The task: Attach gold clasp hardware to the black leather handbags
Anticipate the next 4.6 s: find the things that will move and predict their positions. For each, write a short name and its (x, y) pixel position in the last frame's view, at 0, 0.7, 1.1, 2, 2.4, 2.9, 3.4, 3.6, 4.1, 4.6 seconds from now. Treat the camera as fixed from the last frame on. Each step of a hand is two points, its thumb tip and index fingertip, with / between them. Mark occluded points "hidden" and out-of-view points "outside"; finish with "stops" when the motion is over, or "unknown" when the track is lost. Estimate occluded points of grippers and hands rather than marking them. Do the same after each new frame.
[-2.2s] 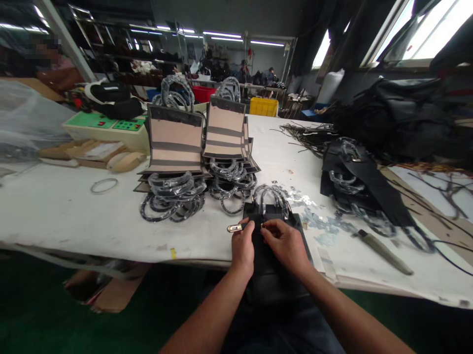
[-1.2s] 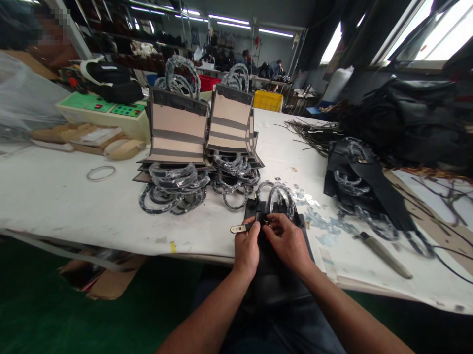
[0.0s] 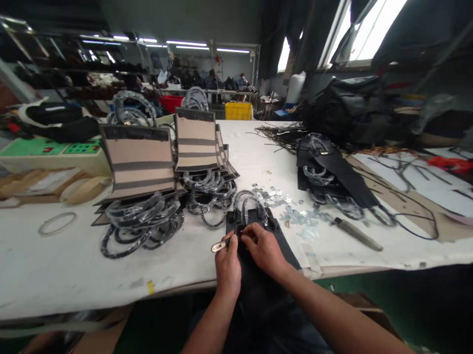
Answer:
black leather handbag: (260, 270) (261, 258) (257, 257) (255, 264) (254, 265) (260, 261) (259, 261) (260, 262) (261, 265) (264, 268)
small gold clasp: (253, 231) (266, 227) (264, 227) (262, 227) (263, 227) hidden hidden hidden hidden hidden
left hand: (236, 235)/(238, 230) (252, 225)/(243, 207) (274, 221)/(279, 218) (301, 208)/(291, 215) (296, 202)/(286, 198) (276, 230)/(271, 217) (276, 234)/(270, 216) (276, 230)/(273, 215) (278, 225)/(280, 217) (285, 225)/(289, 221)
right hand: (245, 238)/(243, 236) (292, 224)/(285, 222) (299, 228)/(294, 227) (277, 235)/(272, 235) (275, 234)/(269, 234) (289, 225)/(286, 226) (287, 228)/(282, 228) (287, 228)/(283, 228) (291, 231)/(285, 227) (294, 231)/(290, 225)

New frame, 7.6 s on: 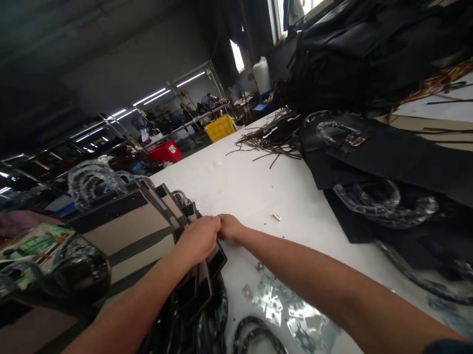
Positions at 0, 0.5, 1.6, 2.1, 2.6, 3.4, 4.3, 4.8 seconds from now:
clear plastic bag: hidden hidden (247, 190) (248, 196) outside outside hidden hidden
left hand: (209, 231)/(216, 231) (211, 232)/(208, 237) (212, 233)/(208, 242) (221, 243)/(222, 238) outside/(258, 326) outside unknown

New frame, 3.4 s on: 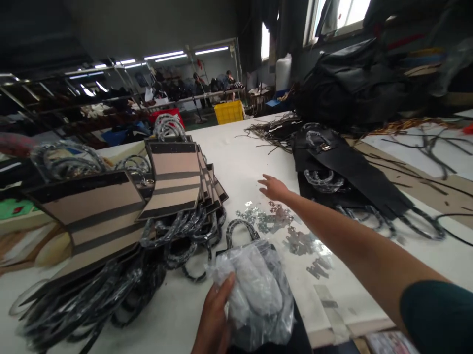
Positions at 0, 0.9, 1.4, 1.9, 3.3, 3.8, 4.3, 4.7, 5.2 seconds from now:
clear plastic bag: (255, 290) (257, 289) (265, 295) (247, 297) (244, 297) (216, 278) (234, 242) (246, 219) (246, 220)
large white tissue wrapper: (255, 280) (252, 289) (257, 300) (244, 302) (247, 296) (285, 241) (251, 194) (249, 196) (249, 198)
left hand: (235, 277)/(232, 267) (229, 254)/(239, 242) (241, 245)/(245, 235) (212, 252)/(225, 247) (228, 329)/(212, 292) (190, 323)/(189, 310) unknown
right hand: (263, 191)/(259, 184) (299, 278)/(291, 273) (283, 271)/(278, 251) (269, 302)/(270, 282) (259, 333)/(244, 304) (295, 258)/(281, 242) (253, 198)/(258, 194) (249, 186)/(251, 182) unknown

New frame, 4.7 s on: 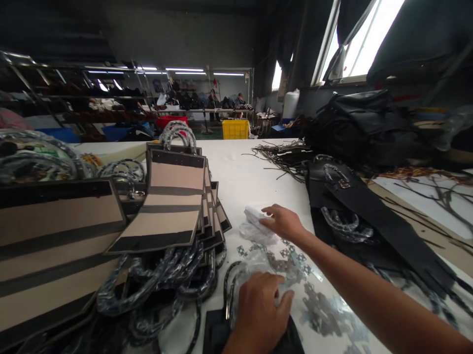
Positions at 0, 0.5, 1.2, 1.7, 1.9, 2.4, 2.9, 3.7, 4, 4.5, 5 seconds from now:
large white tissue wrapper: (258, 228) (258, 230) (258, 230) (258, 230) (258, 230) (255, 231) (261, 221) (259, 204) (260, 197) (263, 207) (263, 206)
small white tissue wrapper: (256, 215) (260, 209) (265, 201) (262, 206) stops
bunch of gold clasps: hidden hidden hidden hidden hidden hidden hidden (255, 206) (257, 209) (252, 211) (248, 214)

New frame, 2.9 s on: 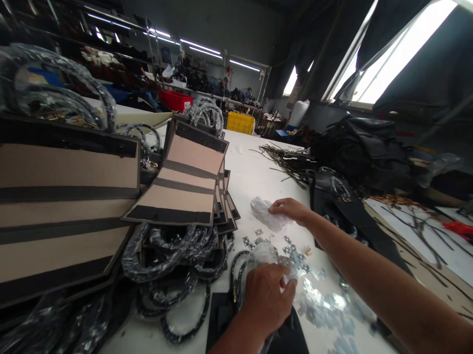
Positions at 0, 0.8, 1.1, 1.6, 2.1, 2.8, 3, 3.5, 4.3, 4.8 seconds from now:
clear plastic bag: (266, 255) (267, 254) (266, 255) (266, 254) (267, 254) (265, 253) (263, 255) (264, 254) (268, 292) (271, 328)
large white tissue wrapper: (271, 216) (274, 200) (275, 193) (273, 204) (277, 202) (281, 192) (281, 192) (284, 184) (282, 242) (264, 243)
bunch of gold clasps: hidden (270, 201) (271, 204) (265, 205) (259, 207) (268, 208) stops
left hand: (291, 282)/(292, 278) (292, 281)/(291, 276) (292, 282)/(291, 277) (290, 281)/(292, 278) (291, 282)/(292, 279) (292, 282)/(291, 277) (291, 283)/(291, 277) (291, 283)/(291, 277) (302, 280)/(275, 246) (252, 242)/(266, 246)
right hand: (268, 212)/(270, 215) (285, 180)/(286, 179) (295, 174)/(286, 172) (276, 221)/(273, 219) (279, 196)/(280, 203) (294, 172)/(293, 177) (295, 171)/(295, 175) (309, 156)/(308, 159) (305, 263)/(308, 278) (295, 299)/(296, 268)

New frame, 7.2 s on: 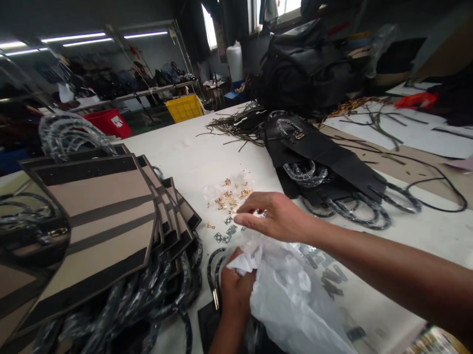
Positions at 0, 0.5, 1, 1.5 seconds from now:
clear plastic bag: hidden (240, 247) (237, 247) (232, 254)
large white tissue wrapper: (288, 293) (285, 284) (278, 283) (278, 287)
white tissue scrap: (240, 181) (240, 181) (229, 177) (219, 172)
left hand: (259, 258)/(259, 250) (262, 269)/(265, 259) (261, 269)/(258, 273) (256, 272)/(256, 275)
right hand: (234, 221)/(235, 218) (190, 225)/(192, 220) (204, 205)/(205, 196) (213, 155)/(218, 159)

